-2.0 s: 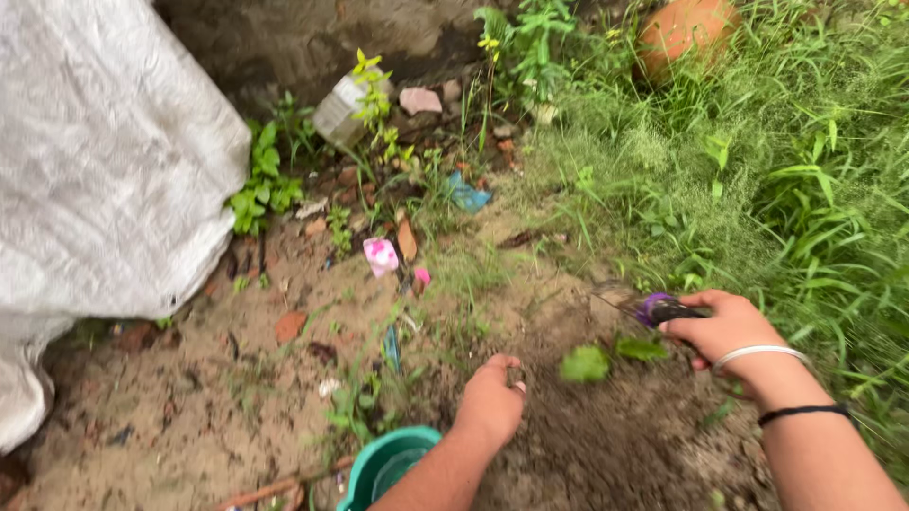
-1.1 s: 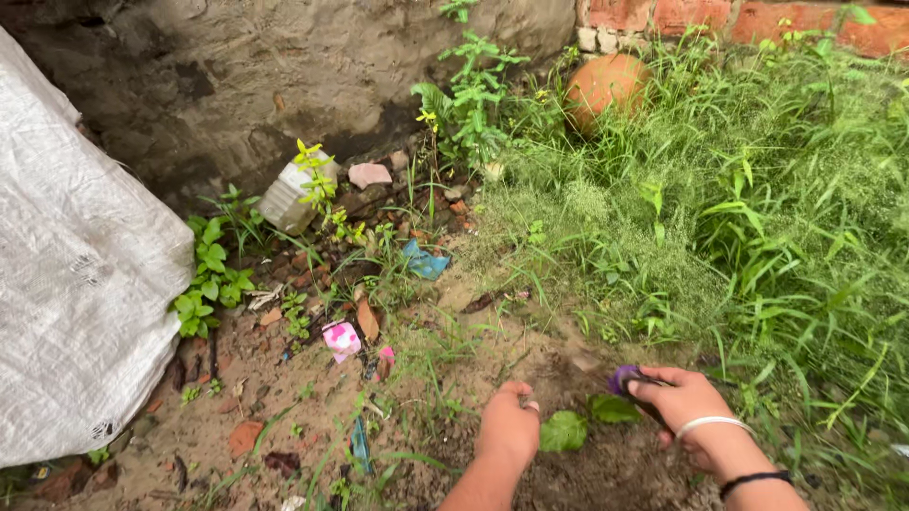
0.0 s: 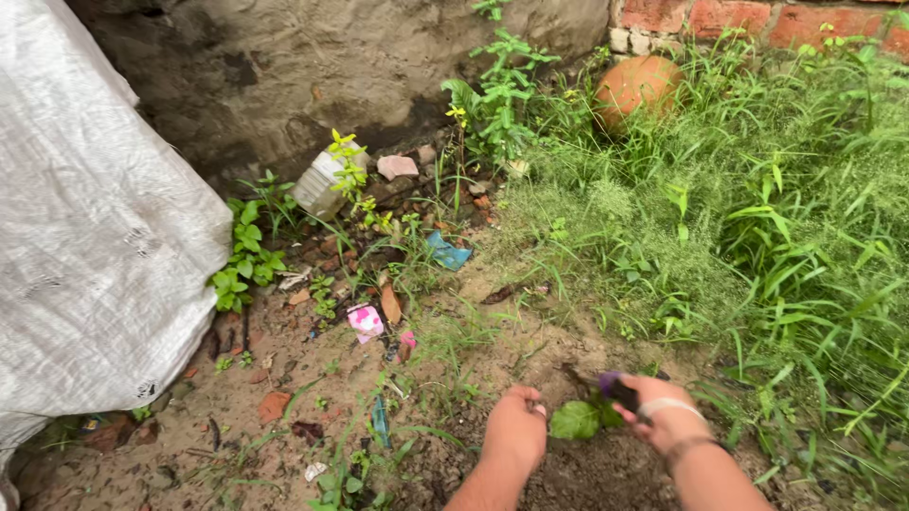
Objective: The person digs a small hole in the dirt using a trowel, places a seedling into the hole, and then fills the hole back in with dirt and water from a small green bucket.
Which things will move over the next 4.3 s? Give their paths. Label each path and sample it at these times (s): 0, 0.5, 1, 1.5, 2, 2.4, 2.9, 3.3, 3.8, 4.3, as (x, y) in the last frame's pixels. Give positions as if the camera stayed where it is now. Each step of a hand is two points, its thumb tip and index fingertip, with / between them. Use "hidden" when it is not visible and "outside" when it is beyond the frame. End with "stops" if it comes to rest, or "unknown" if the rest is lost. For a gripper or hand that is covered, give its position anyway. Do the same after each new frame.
trowel with dark handle and purple collar: (608, 385) (648, 387) (725, 410) (659, 416) (727, 379) (568, 475) outside (643, 385) (607, 385) (529, 430)
left hand: (541, 409)/(535, 401) (552, 406)/(546, 395) (556, 407)/(548, 396) (561, 409)/(553, 394) (543, 418)/(536, 402) (480, 425)/(473, 409) (459, 440)/(456, 424) (497, 420)/(492, 409) (501, 417)/(495, 403) (443, 440)/(443, 429)
right hand: (628, 378)/(625, 391) (655, 392)/(653, 389) (762, 426)/(740, 422) (669, 426)/(677, 415) (771, 416)/(764, 391) outside/(586, 451) outside/(536, 493) (666, 418)/(670, 391) (608, 408)/(624, 401) outside/(546, 431)

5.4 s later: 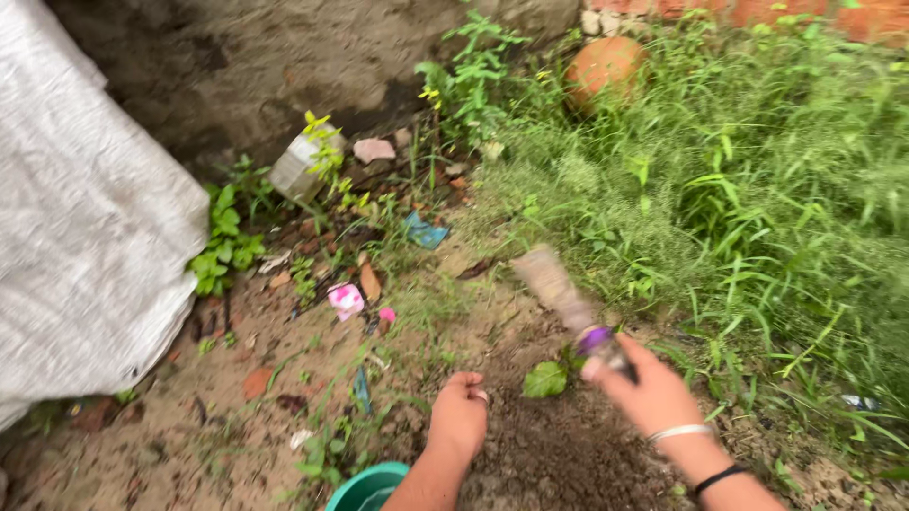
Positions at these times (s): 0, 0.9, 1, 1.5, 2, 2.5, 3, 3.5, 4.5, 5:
trowel with dark handle and purple collar: (588, 331) (625, 393) (636, 397) (652, 363) (638, 372) (663, 436) (633, 374) (631, 384) (507, 478) (389, 377)
left hand: (480, 394)/(478, 382) (516, 390)/(507, 382) (523, 392)/(514, 384) (540, 394)/(533, 383) (527, 400)/(519, 393) (563, 397)/(554, 387) (555, 410)/(548, 402) (533, 403)/(527, 396) (446, 415)/(446, 411) (370, 431)/(372, 424)
right hand: (592, 376)/(615, 338) (649, 422)/(636, 387) (661, 427)/(647, 397) (680, 399)/(666, 364) (681, 404)/(645, 365) (712, 494)/(676, 431) (651, 413)/(641, 363) (666, 424)/(635, 380) outside/(516, 473) (400, 449)/(414, 373)

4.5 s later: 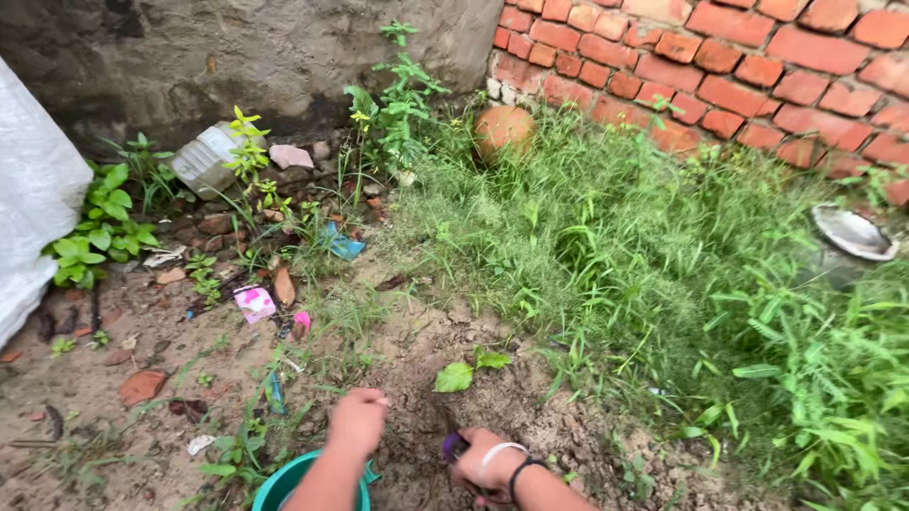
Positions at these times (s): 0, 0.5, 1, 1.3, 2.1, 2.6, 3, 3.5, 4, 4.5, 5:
trowel with dark handle and purple collar: (453, 440) (366, 347) (395, 411) (388, 417) (489, 401) (477, 408) (475, 390) (493, 347) (495, 372) (461, 419) (436, 356)
left hand: (390, 396)/(387, 394) (305, 419)/(304, 413) (306, 433)/(310, 419) (341, 424)/(346, 409) (401, 405)/(402, 398) (475, 378)/(481, 379) (472, 365)/(475, 366) (471, 331)/(444, 326) (347, 368)/(359, 384) (414, 426)/(423, 399) (385, 400)/(392, 376)
right hand: (462, 482)/(458, 438) (380, 408)/(388, 345) (418, 464)/(403, 402) (415, 467)/(403, 406) (510, 460)/(503, 401) (504, 474)/(499, 419) (481, 450)/(480, 430) (481, 399)/(487, 385) (534, 372)/(538, 372) (510, 397)/(503, 385) (434, 308)/(442, 308)

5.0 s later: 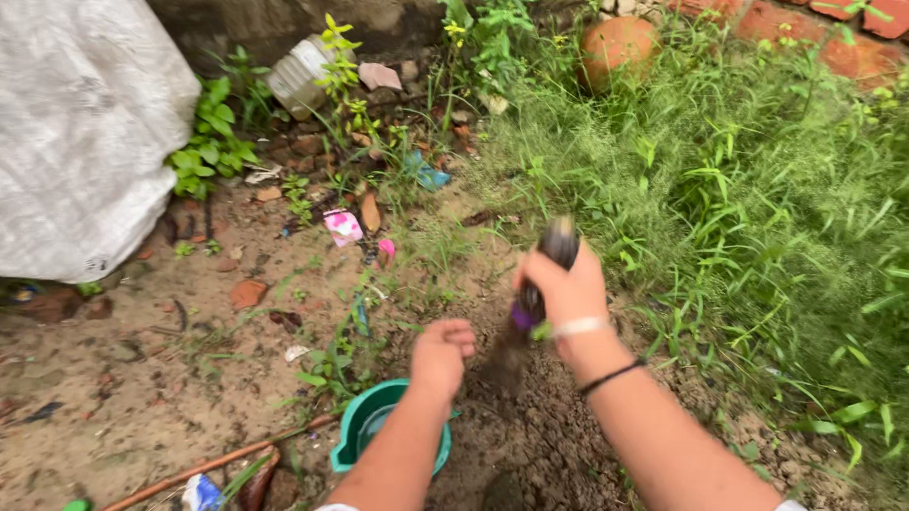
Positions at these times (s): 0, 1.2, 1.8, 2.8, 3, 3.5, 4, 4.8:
trowel with dark handle and purple collar: (524, 315) (542, 330) (522, 233) (427, 287) (445, 269) (469, 327) (594, 347) (616, 381)
left hand: (456, 347)/(466, 324) (555, 349)/(552, 338) (386, 332)/(395, 317) (339, 343)/(346, 331) (338, 343)/(345, 332) (404, 339)/(413, 331) (484, 350)/(489, 342) (508, 356)/(512, 349)
right hand: (528, 261)/(536, 262) (553, 301)/(557, 288) (538, 196)/(553, 178) (424, 278)/(428, 265) (443, 272)/(444, 258) (484, 325)/(497, 292) (609, 376)/(614, 345) (629, 420)/(631, 385)

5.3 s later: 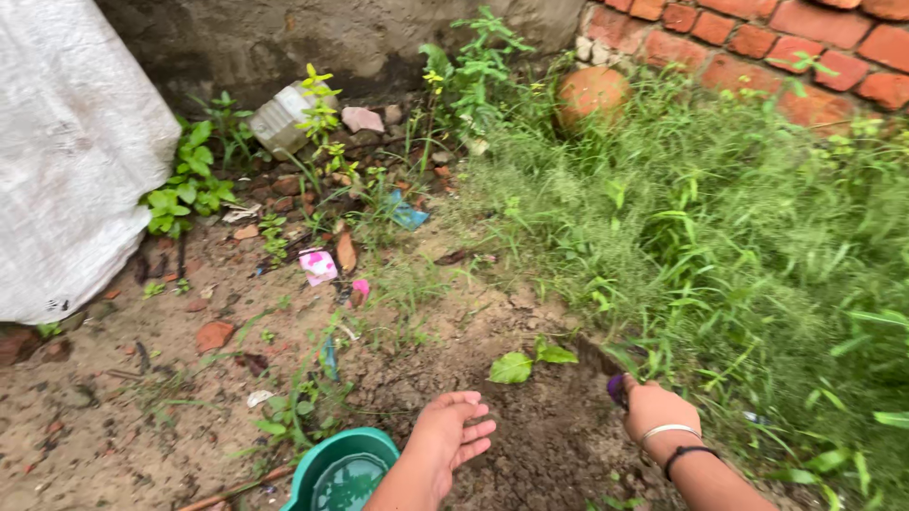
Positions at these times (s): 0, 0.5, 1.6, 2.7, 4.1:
trowel with dark handle and purple collar: (614, 380) (577, 415) (575, 386) (465, 445) (564, 360)
left hand: (471, 406)/(477, 399) (463, 405)/(469, 396) (428, 403)/(432, 394) (393, 383)/(394, 369) (412, 379)/(413, 368)
right hand: (640, 414)/(629, 379) (599, 449)/(595, 417) (582, 425)/(587, 383) (459, 494)/(477, 434) (588, 427)/(588, 361)

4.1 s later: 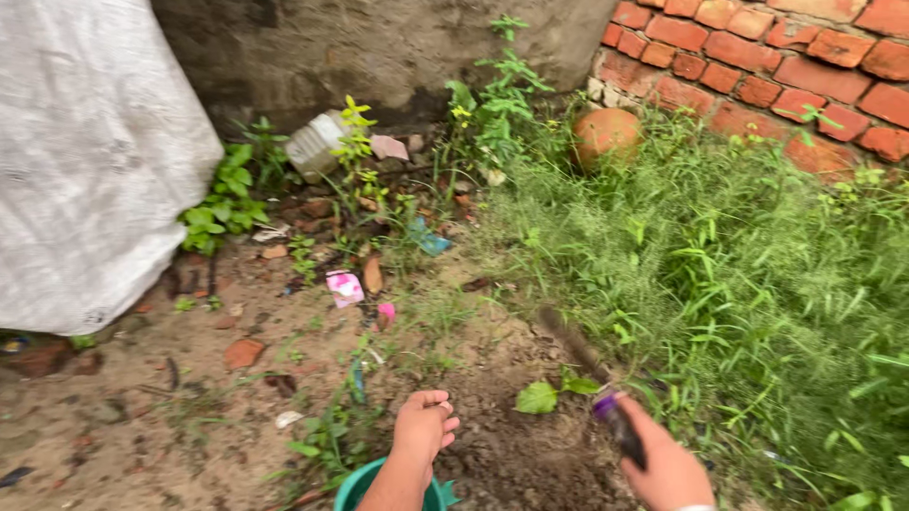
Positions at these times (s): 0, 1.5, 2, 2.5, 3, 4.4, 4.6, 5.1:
trowel with dark handle and purple collar: (602, 397) (613, 455) (559, 503) (518, 508) (466, 429) (545, 457) (554, 496) (505, 461)
left hand: (447, 409)/(447, 397) (537, 438)/(537, 429) (504, 446)/(505, 433) (420, 414)/(421, 400) (399, 409)/(400, 400) (424, 420)/(425, 414) (438, 416)/(440, 413) (442, 422)/(442, 418)
right hand: (629, 467)/(628, 400) (636, 498)/(613, 449) outside/(563, 498) outside/(516, 489) outside/(483, 430) (565, 490)/(573, 472) outside/(578, 510) (504, 467)/(515, 477)

